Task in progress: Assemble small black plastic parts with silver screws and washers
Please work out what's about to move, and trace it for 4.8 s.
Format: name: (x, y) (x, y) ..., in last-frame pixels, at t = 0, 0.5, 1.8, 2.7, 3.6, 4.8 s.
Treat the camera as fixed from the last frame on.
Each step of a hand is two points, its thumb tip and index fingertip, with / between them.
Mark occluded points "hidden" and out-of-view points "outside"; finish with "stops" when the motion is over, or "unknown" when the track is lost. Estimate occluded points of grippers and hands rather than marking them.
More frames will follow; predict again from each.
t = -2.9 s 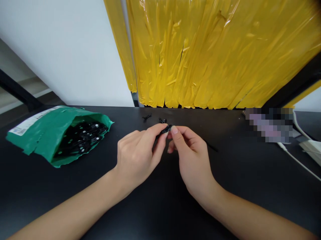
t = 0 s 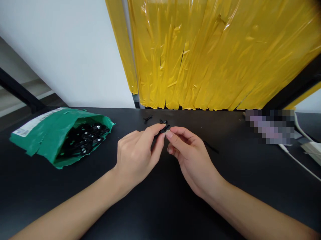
right hand: (166, 130)/(167, 133) (167, 130)/(165, 134) (170, 129)/(166, 135) (170, 129)/(167, 137) stops

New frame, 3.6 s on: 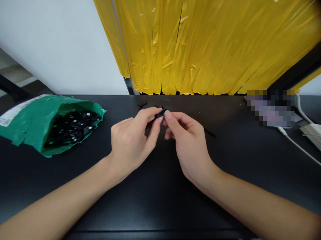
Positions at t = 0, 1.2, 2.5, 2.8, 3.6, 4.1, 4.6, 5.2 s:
left hand: (157, 119)/(159, 110) (158, 119)/(159, 109) (158, 120)/(160, 111) (162, 118)/(162, 112) (162, 116)/(159, 114) (163, 119)/(167, 111) (163, 118)/(164, 116) (162, 113)/(161, 116)
right hand: (163, 111)/(161, 120) (164, 109)/(163, 120) (162, 111)/(161, 121) (165, 112)/(165, 109) (164, 108)/(162, 113) (164, 106)/(163, 111) (164, 107)/(165, 117) (163, 119)/(159, 112)

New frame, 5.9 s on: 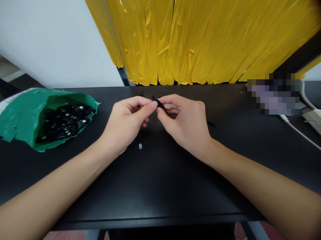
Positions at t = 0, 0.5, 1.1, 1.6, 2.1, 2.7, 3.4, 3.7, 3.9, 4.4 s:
black plastic hinged part assembly: (160, 104) (159, 103) (161, 104) (160, 103) (161, 103) (161, 103) (157, 102) (158, 106) (158, 110) (155, 115)
left hand: (157, 105)/(157, 109) (153, 102)/(152, 113) (155, 101)/(152, 108) (151, 100)/(152, 107) (157, 100)/(154, 108) (159, 100)/(154, 106) (157, 99)/(153, 105) (157, 104)/(155, 107) (159, 105)/(155, 110) (156, 107)/(154, 109)
right hand: (159, 109)/(155, 107) (159, 107)/(156, 104) (160, 106)/(156, 104) (159, 106)/(155, 102) (160, 105)/(156, 106) (159, 106)/(155, 101) (156, 109)/(150, 98) (155, 96)/(155, 100) (154, 98)/(149, 97) (153, 106)/(150, 100)

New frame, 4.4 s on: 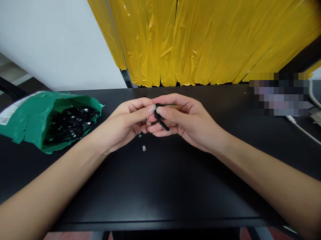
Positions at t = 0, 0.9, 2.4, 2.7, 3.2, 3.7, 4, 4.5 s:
left hand: (160, 109)/(158, 111) (159, 111)/(156, 113) (161, 112)/(156, 114) (160, 116)/(156, 115) (161, 118)/(156, 118) (160, 113)/(157, 119) (160, 116)/(158, 116) (156, 117)/(155, 121)
right hand: (158, 109)/(154, 103) (158, 112)/(157, 108) (161, 114)/(159, 112) (159, 117)/(159, 114) (159, 117)/(158, 114) (159, 116)/(157, 112) (157, 119)/(156, 112) (156, 121)/(147, 112)

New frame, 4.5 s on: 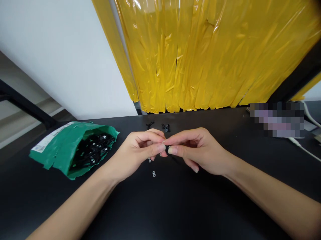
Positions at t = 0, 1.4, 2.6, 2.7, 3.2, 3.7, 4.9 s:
black plastic hinged part assembly: (168, 150) (169, 143) (172, 149) (172, 151) (172, 153) stops
left hand: (168, 147)/(167, 150) (169, 141)/(169, 146) (169, 144)/(168, 147) (171, 144)/(168, 147) (173, 151)/(170, 151) (171, 145)/(170, 153) (170, 141)/(171, 151)
right hand: (168, 152)/(162, 145) (168, 148)/(163, 136) (173, 147)/(172, 143) (173, 148)/(172, 144) (174, 149)/(173, 147) stops

